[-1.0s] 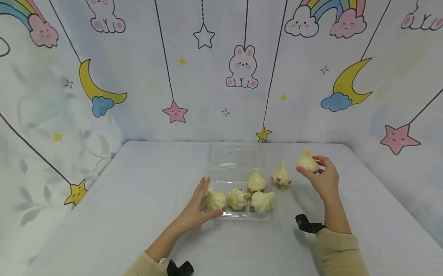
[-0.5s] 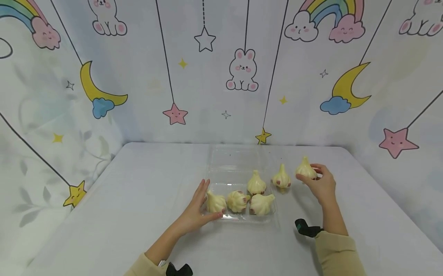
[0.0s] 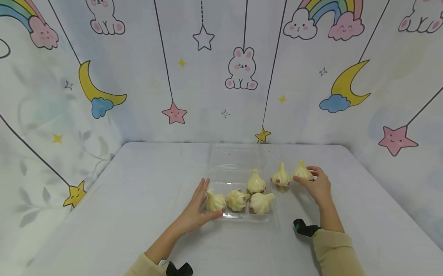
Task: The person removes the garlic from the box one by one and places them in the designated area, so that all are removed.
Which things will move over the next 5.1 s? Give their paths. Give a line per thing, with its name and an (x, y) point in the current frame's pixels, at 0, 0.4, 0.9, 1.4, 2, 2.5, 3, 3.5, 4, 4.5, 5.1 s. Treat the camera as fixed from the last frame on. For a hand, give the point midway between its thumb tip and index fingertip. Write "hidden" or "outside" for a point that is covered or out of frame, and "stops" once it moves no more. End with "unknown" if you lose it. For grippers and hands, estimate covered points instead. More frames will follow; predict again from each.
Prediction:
right hand: (304, 172) (303, 175) (303, 176) (303, 176) (306, 171) (308, 166) (301, 162) (289, 163) (278, 167) (265, 171) (256, 176)

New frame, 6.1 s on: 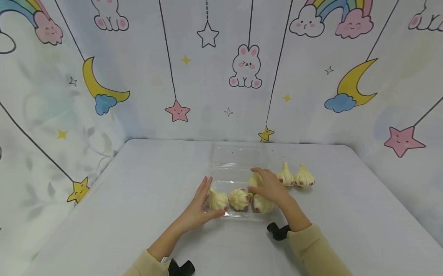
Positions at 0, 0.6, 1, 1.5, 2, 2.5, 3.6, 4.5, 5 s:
garlic bulb: (255, 182) (252, 181) (253, 176) (256, 174) (264, 171) (278, 168) (307, 165) (326, 170) (327, 176)
right hand: (252, 179) (252, 180) (253, 175) (256, 173) (265, 170) (280, 166) (311, 163) (330, 167) (329, 173)

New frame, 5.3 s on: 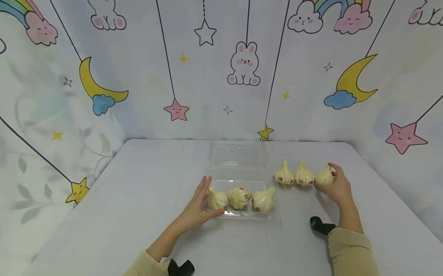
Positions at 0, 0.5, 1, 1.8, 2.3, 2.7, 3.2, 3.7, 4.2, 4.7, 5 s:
right hand: (327, 174) (324, 173) (325, 172) (325, 161) (298, 161) (277, 168) (253, 177) (231, 185) (215, 194) (212, 197) (212, 196)

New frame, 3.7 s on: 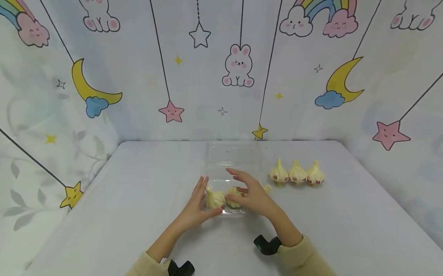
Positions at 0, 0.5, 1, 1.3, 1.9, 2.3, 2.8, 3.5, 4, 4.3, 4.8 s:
garlic bulb: (215, 199) (215, 199) (215, 197) (214, 196) (215, 194) (223, 188) (234, 184) (250, 181) (265, 181) (271, 180) (284, 176)
right hand: (228, 184) (213, 193) (210, 197) (210, 195) (211, 193) (219, 187) (230, 182) (247, 179) (263, 178) (271, 177) (283, 173)

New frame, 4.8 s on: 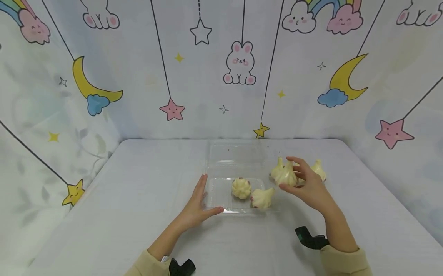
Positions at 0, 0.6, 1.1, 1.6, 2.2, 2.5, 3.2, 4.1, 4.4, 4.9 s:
garlic bulb: (286, 176) (288, 178) (287, 186) (283, 185) (282, 186) (285, 188) stops
right hand: (285, 172) (289, 177) (287, 184) (284, 183) (284, 180) (288, 178) (285, 170) (264, 174) (248, 174) (237, 178)

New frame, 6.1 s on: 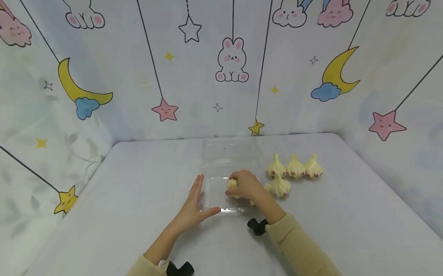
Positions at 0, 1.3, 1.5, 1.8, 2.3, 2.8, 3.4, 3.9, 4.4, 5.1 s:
garlic bulb: (233, 186) (242, 175) (245, 175) (253, 174) (268, 170) (283, 167) (297, 168) (301, 173) (300, 179) (297, 180)
right hand: (229, 188) (240, 177) (243, 175) (251, 175) (268, 171) (284, 166) (300, 167) (303, 170) (301, 177) (298, 180)

